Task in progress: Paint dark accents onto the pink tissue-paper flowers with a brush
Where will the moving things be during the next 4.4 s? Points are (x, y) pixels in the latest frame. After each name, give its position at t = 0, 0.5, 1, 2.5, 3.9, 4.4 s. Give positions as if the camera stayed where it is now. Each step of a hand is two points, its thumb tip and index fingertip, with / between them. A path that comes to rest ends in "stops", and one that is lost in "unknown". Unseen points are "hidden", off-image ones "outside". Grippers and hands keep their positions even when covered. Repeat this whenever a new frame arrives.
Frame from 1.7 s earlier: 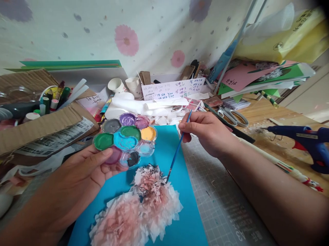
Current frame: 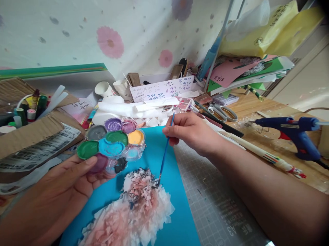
thin blue paintbrush: (167, 149) (170, 147) (168, 148) (164, 150) (159, 140) (162, 155)
right hand: (164, 131)/(170, 136) (165, 128)/(171, 134) (164, 129)/(171, 135) (160, 133)/(167, 139) (167, 118)/(173, 125) (162, 133)/(167, 140)

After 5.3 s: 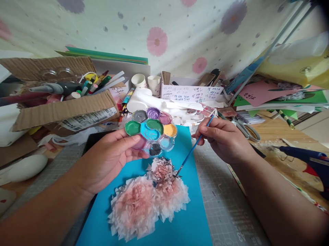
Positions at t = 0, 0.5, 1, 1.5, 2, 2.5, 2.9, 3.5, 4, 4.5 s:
clear flower-shaped paint palette: (152, 131) (152, 131) (151, 132) (148, 130) (149, 131) (148, 131) (150, 132) (150, 132) (150, 132) (145, 131)
thin blue paintbrush: (194, 146) (195, 148) (202, 154) (196, 126) (192, 134) (192, 133) (194, 132) (198, 131) (197, 131) (196, 143)
right hand: (197, 129)/(200, 136) (198, 130)/(203, 137) (205, 125)/(209, 134) (213, 118)/(210, 119) (205, 123)/(203, 128) (207, 120)/(206, 128) (210, 123)/(207, 126) (217, 122)/(211, 123) (220, 120)/(215, 121) (203, 143)/(201, 142)

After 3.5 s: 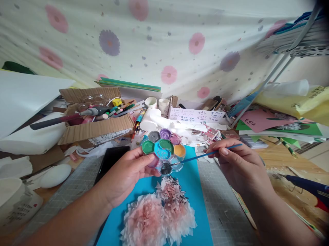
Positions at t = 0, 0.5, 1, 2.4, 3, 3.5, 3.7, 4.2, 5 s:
clear flower-shaped paint palette: (163, 152) (163, 152) (159, 150) (157, 149) (157, 149) (158, 148) (160, 149) stops
thin blue paintbrush: (205, 155) (204, 155) (204, 166) (205, 174) (209, 168) (234, 163) (227, 187) (219, 190) (213, 192)
right hand: (220, 150)/(216, 150) (223, 148)/(219, 148) (209, 166)/(208, 166) (209, 180)/(200, 180) (219, 169)/(215, 172) (255, 156)/(252, 160) (246, 168)/(243, 176) (234, 173)/(232, 180) (228, 181)/(225, 186)

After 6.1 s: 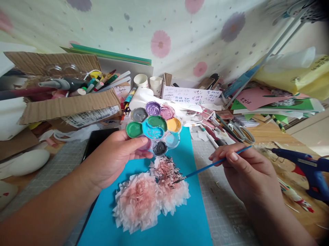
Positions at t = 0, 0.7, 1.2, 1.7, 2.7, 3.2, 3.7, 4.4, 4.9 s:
thin blue paintbrush: (211, 165) (211, 164) (210, 166) (210, 166) (208, 172) (208, 174) (208, 171) (202, 173) (203, 171)
left hand: (151, 137)/(153, 133) (151, 137)/(153, 134) (152, 138)/(154, 137) (155, 136)/(153, 139) (155, 136)/(155, 138) (156, 137)/(155, 140) (155, 137)/(153, 141) stops
right hand: (227, 153)/(222, 158) (227, 151)/(223, 156) (229, 156)/(223, 158) (227, 159)/(220, 159) (226, 164)/(219, 165) (225, 164)/(218, 166) (225, 160)/(219, 162) (218, 167)/(212, 166) (223, 168)/(216, 164)

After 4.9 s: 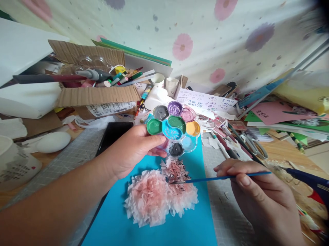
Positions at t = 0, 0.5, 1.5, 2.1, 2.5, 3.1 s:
thin blue paintbrush: (218, 178) (215, 175) hidden (195, 165) (184, 174) (182, 177)
right hand: (240, 178)/(233, 173) (234, 171)/(227, 169) unknown

